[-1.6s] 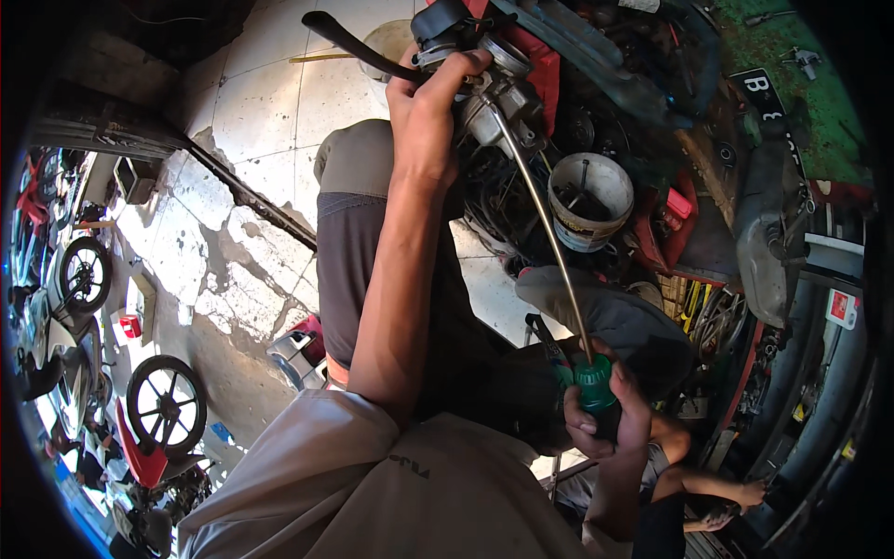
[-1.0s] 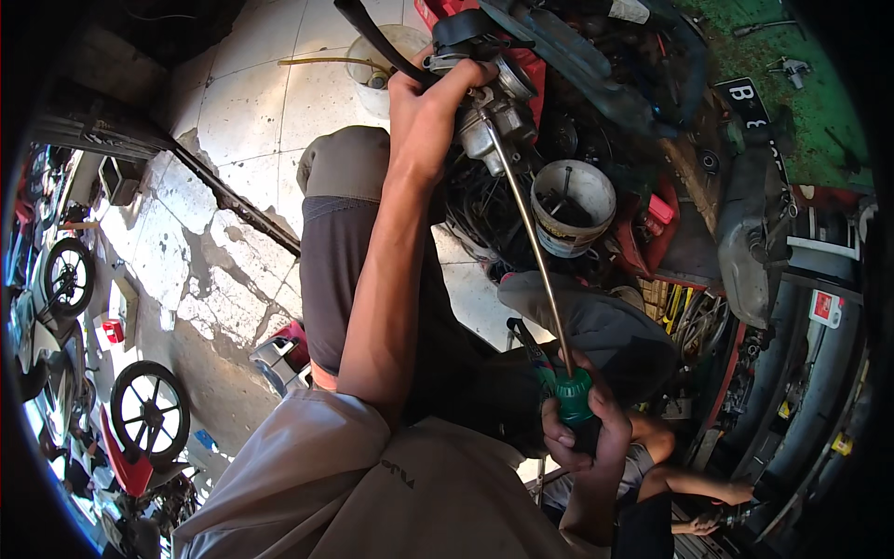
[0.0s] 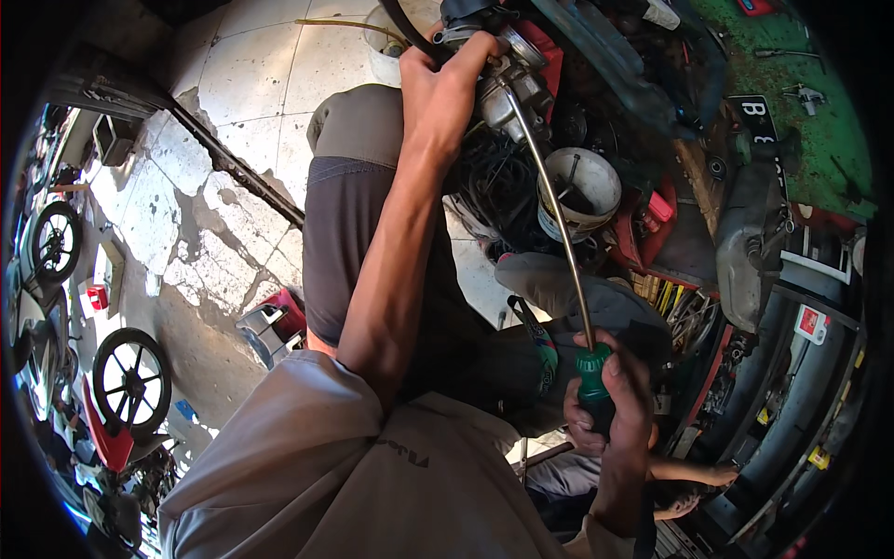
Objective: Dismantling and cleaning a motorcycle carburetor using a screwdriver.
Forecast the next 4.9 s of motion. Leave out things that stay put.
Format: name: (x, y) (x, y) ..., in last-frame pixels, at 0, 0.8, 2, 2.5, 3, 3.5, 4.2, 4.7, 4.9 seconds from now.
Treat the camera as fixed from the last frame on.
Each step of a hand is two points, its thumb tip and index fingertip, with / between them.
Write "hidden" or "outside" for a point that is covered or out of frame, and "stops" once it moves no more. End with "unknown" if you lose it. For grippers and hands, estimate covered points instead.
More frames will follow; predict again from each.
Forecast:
metal carburetor with black hoses: (503, 75) (488, 75) (429, 54) (440, 59) (469, 64) (467, 74) (469, 77) (456, 81) (446, 88)
long green-handled screwdriver: (567, 249) (561, 248) (536, 253) (532, 235) (576, 263) (565, 282) (548, 288) (544, 296) (530, 310)
left hand: (489, 43)/(492, 50) (484, 48)/(475, 43) (385, 19)/(435, 7) (398, 19)/(443, 10) (425, 18)/(464, 12) (432, 17)/(487, 3) (431, 9)/outside (404, 33)/outside (397, 36)/outside
right hand: (619, 354)/(576, 336) (594, 363)/(599, 320) (588, 383)/(552, 352) (585, 365)/(549, 338) (645, 390)/(566, 365) (639, 402)/(568, 379) (601, 412)/(538, 387) (599, 429)/(548, 394) (591, 439)/(542, 406)

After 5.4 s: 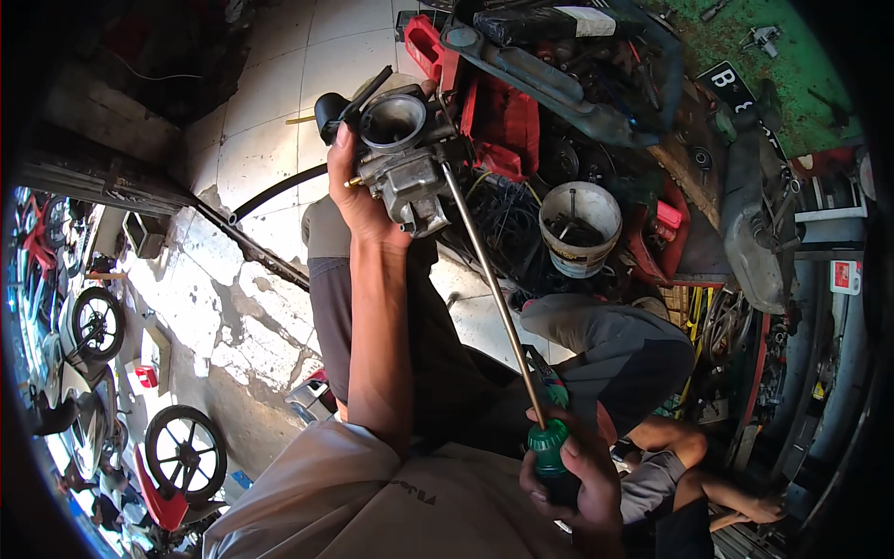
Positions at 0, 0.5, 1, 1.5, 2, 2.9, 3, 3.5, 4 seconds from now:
metal carburetor with black hoses: (400, 159) (421, 167) (428, 169) (427, 174) (433, 183) (489, 292) (487, 291) (479, 321) (460, 335)
long green-handled screwdriver: (510, 330) (526, 329) (523, 337) (524, 336) (536, 331) (549, 407) (546, 408) (536, 435) (530, 437)
left hand: (331, 127)/(394, 85) (357, 124)/(414, 87) (383, 124)/(435, 87) (388, 128)/(432, 98) (399, 143)/(431, 116) (363, 211)/(519, 202) (397, 210)/(505, 222) (453, 237)/(494, 277) (484, 296)/(492, 299)
right hand: (570, 445)/(531, 414) (586, 439)/(537, 416) (578, 443)/(528, 424) (581, 436)/(534, 419) (590, 417)/(545, 416) (608, 495)/(566, 481) (602, 486)/(564, 472) (588, 479)/(553, 480) (582, 484)/(552, 478)

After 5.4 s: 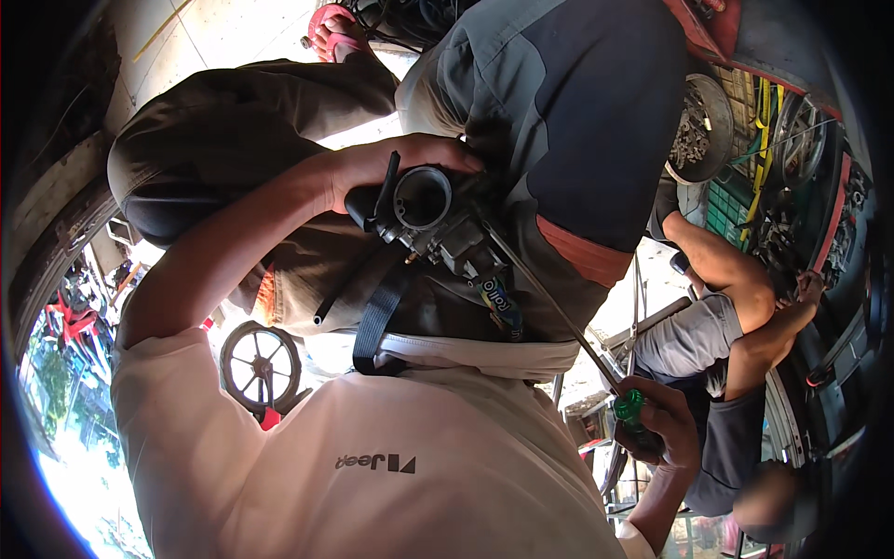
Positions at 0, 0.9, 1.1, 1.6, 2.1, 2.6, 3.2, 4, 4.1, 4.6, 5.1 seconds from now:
metal carburetor with black hoses: (433, 221) (434, 215) (433, 217) (432, 217) (435, 225) (439, 240) (438, 246) (433, 258) (433, 256) (428, 256) (434, 265)
long green-handled screwdriver: (573, 327) (574, 319) (572, 320) (572, 318) (575, 325) (592, 330) (591, 331) (589, 330) (589, 328) (611, 309) (596, 344)
left hand: (464, 160)/(478, 172) (466, 158)/(476, 174) (464, 157)/(475, 174) (464, 158)/(477, 173) (475, 168)/(483, 178) (486, 188)/(485, 182) (483, 190)/(485, 197) (466, 198)/(473, 199) (465, 196)/(472, 196) (457, 196)/(474, 202) (464, 214)/(477, 207)
right hand: (646, 411)/(621, 388) (642, 393)/(616, 374) (641, 392)/(613, 375) (642, 391)/(613, 376) (648, 398)/(610, 387) (681, 388)/(639, 382) (667, 400)/(634, 393) (632, 422)/(657, 391) (631, 419)/(656, 390) (678, 373)/(695, 369) (668, 446)/(659, 423)

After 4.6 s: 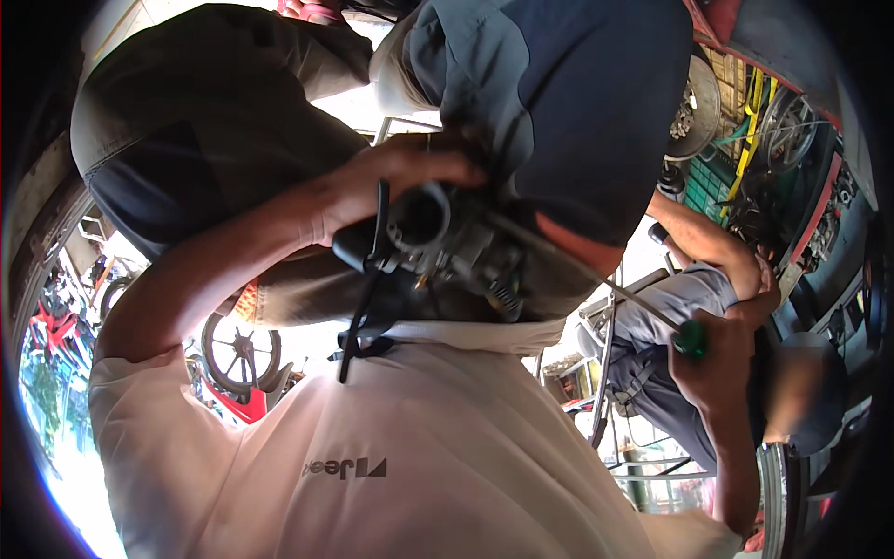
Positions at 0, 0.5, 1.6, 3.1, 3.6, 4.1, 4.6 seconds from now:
metal carburetor with black hoses: (436, 235) (442, 244) (450, 257) (523, 197) hidden hidden hidden
long green-handled screwdriver: (612, 286) (599, 322) (604, 309) (783, 286) hidden hidden hidden
left hand: (469, 172)/(483, 178) (474, 191)/(485, 184) (486, 199)/(485, 193) (581, 121)/(603, 108) unknown
right hand: (675, 351)/(692, 348) (670, 422)/(660, 399) (654, 365)/(668, 378) (700, 299)/(713, 309) (801, 478)/(814, 432) unknown

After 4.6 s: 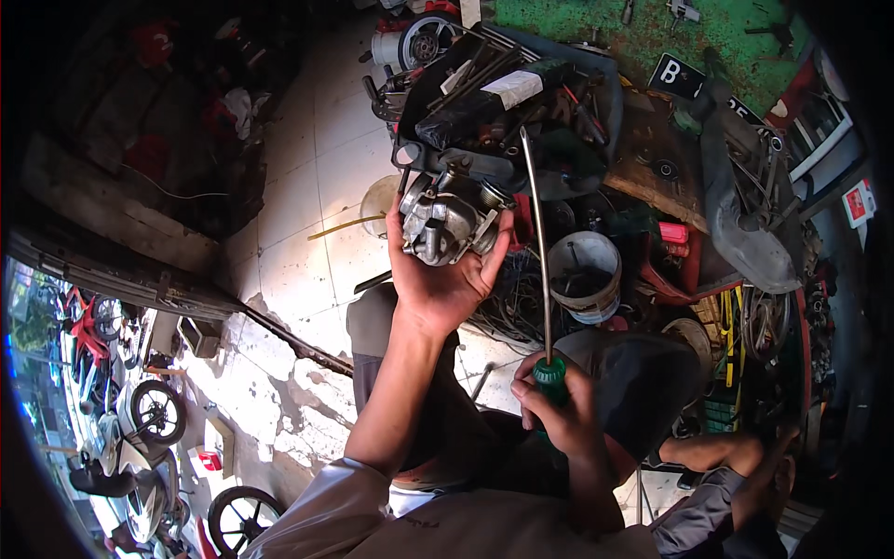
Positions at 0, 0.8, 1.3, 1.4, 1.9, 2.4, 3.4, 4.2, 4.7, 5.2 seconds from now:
metal carburetor with black hoses: (447, 217) (409, 209) (366, 216) (366, 216) (374, 215) (369, 216) (533, 191) (665, 253) (686, 280) (671, 244)
long green-handled screwdriver: (543, 277) (561, 222) (520, 273) (519, 275) (514, 271) (522, 258) (574, 279) (508, 221) (475, 236) (516, 238)
left hand: (394, 200)/(471, 185) (361, 193)/(401, 177) (316, 207)/(356, 187) (317, 205)/(355, 188) (321, 206)/(364, 185) (312, 211)/(354, 185) (573, 257)/(468, 120) (662, 234)/(658, 200) (682, 235)/(696, 264) (645, 191)/(702, 221)
right hand: (518, 391)/(521, 376) (651, 315)/(648, 260) (619, 330)/(597, 299) (621, 331)/(599, 300) (615, 330)/(593, 301) (615, 328)/(593, 297) (583, 266)/(576, 249) (559, 272)/(550, 282) (548, 284)/(551, 263) (563, 270)/(571, 246)

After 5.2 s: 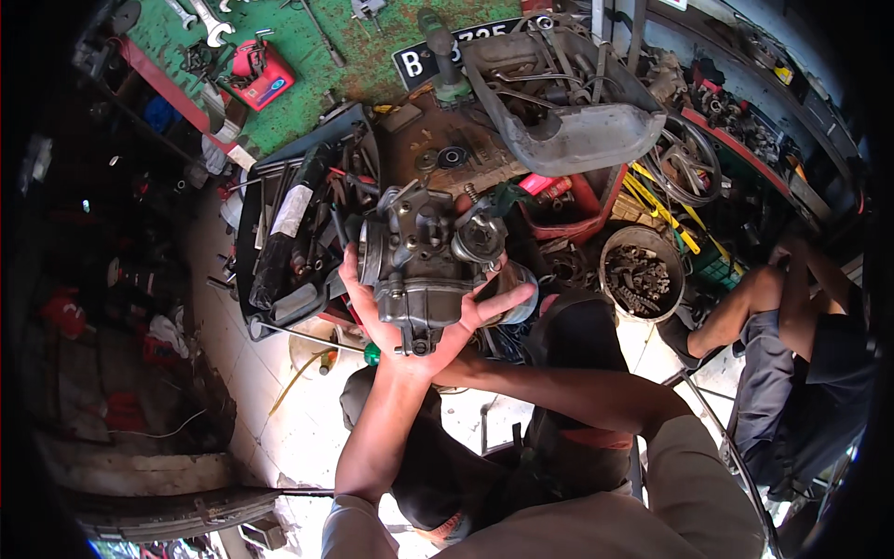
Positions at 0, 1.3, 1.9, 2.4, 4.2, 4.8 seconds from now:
metal carburetor with black hoses: (426, 263) (245, 353) (234, 357) (225, 337) hidden hidden
long green-handled screwdriver: (342, 347) (385, 390) (381, 380) (381, 303) (381, 325) (380, 330)
left hand: (357, 253)/(446, 208) (222, 357)/(231, 280) (201, 348)/(200, 285) (192, 354)/(202, 304) unknown
right hand: (398, 339)/(394, 312) (498, 364)/(457, 353) (497, 357)/(457, 343) (495, 323)/(457, 308) (422, 346)/(418, 331) (420, 351)/(415, 335)

